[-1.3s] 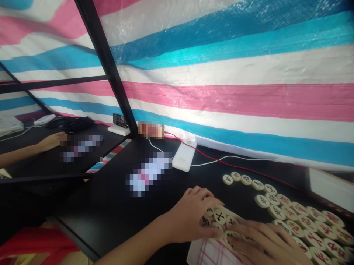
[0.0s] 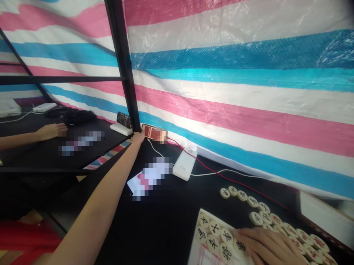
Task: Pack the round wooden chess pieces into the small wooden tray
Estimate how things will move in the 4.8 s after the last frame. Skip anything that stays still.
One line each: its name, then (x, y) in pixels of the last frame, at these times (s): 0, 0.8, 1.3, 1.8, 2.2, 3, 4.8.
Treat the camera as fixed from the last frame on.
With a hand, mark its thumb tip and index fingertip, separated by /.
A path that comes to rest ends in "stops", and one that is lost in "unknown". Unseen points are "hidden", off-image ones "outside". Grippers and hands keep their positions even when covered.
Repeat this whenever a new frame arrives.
smartphone with red charging cable: hidden (153, 133) (166, 137) (170, 139) (176, 135) stops

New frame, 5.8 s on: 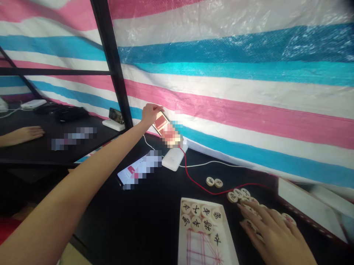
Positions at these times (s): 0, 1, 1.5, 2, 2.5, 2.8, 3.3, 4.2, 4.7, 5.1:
smartphone with red charging cable: (167, 130) (165, 130) (159, 134) (153, 137) (148, 140) stops
small square tray: (206, 235) (206, 235) (206, 235) (206, 235) (208, 241) (206, 240) (209, 252) (210, 249) (211, 251) (207, 247)
round wooden chess piece, black character: hidden (233, 237) (231, 249) (227, 255) (233, 230) (226, 228) (199, 245) (186, 236) stops
round wooden chess piece, black character: hidden hidden hidden hidden hidden hidden hidden (236, 199) (227, 210) (199, 244)
right hand: (253, 223)/(239, 209) (233, 242)/(229, 233) (231, 255)/(226, 250) (232, 261)/(224, 257) (237, 240)/(230, 231) (234, 243)/(226, 232) outside/(200, 262) (243, 206)/(236, 195) (229, 218)/(229, 215) outside/(201, 262)

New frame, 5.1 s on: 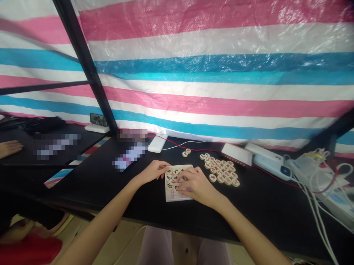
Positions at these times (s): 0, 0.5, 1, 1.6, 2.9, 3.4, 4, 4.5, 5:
round wooden chess piece, black character: hidden hidden hidden (201, 170) (185, 183) stops
round wooden chess piece, black character: hidden hidden hidden hidden (202, 168) (194, 183) stops
round wooden chess piece, black character: hidden hidden hidden hidden (203, 157) (203, 157) (203, 157) (198, 163) (176, 190)
right hand: (179, 192)/(179, 192) (203, 176)/(200, 173) (215, 171)/(209, 166) (202, 169)/(204, 171) (202, 168)/(203, 170) (194, 188)/(196, 188) (204, 159)/(201, 155) (198, 164)/(200, 166) (177, 196)/(183, 197)

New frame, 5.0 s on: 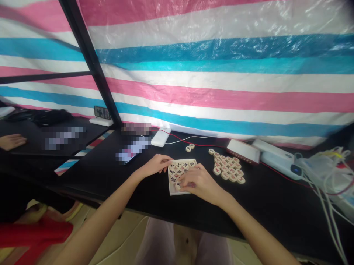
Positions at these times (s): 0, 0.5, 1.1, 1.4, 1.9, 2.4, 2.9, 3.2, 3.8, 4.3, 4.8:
round wooden chess piece, black character: (178, 185) (173, 189) (170, 186) stops
round wooden chess piece, black character: (211, 152) (211, 152) (206, 157) (195, 166) (182, 186) (180, 187) (177, 185) stops
round wooden chess piece, black character: (189, 149) (189, 149) (189, 149) (189, 149) (189, 149) (189, 149) (190, 150) (197, 161) (186, 183) (186, 185) (186, 186)
right hand: (179, 190)/(185, 192) (180, 183)/(175, 186) (206, 157)/(207, 158) (196, 170)/(196, 166) (182, 193)/(185, 189) (184, 187)/(183, 190) (194, 154)/(189, 152) (198, 162)/(197, 163) (188, 192)/(185, 188) (187, 179)/(183, 180) (195, 152)/(192, 149)

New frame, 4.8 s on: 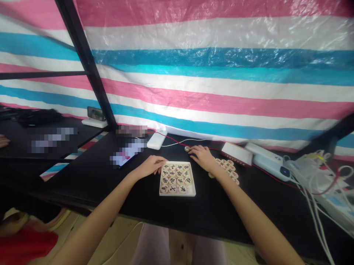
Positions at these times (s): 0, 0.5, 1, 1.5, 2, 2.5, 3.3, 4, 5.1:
smartphone with red charging cable: (132, 131) (132, 131) (132, 131) (132, 131) (130, 131) (133, 131) (258, 175) (275, 200) (270, 197)
round wooden chess piece, black character: (187, 149) (190, 156) (189, 188) (188, 190) (186, 191) hidden hidden hidden hidden
left hand: (168, 162)/(169, 164) (167, 162)/(169, 164) (167, 162)/(169, 164) (166, 162)/(169, 165) (135, 145)/(134, 137) (140, 143)/(139, 138) (153, 149)/(153, 144) (153, 151)/(154, 149) (156, 152)/(155, 151)
right hand: (191, 155)/(188, 152) (191, 158)/(190, 158) (193, 191)/(191, 189) (189, 187)/(191, 192) (137, 133)/(136, 126) (137, 136)/(137, 121) (268, 190)/(286, 178) (281, 214)/(307, 208) (280, 208)/(295, 205)

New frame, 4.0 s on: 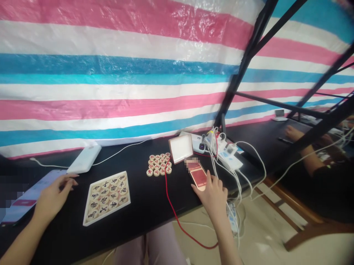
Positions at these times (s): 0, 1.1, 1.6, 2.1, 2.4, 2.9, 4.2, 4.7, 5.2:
left hand: (73, 181)/(76, 178) (74, 183)/(77, 179) (75, 189)/(79, 186) (79, 189)/(82, 187) stops
right hand: (196, 183)/(208, 172) (195, 180)/(204, 172) (197, 185)/(207, 170) (194, 180)/(203, 167) (200, 169)/(200, 160) (202, 166)/(198, 162) stops

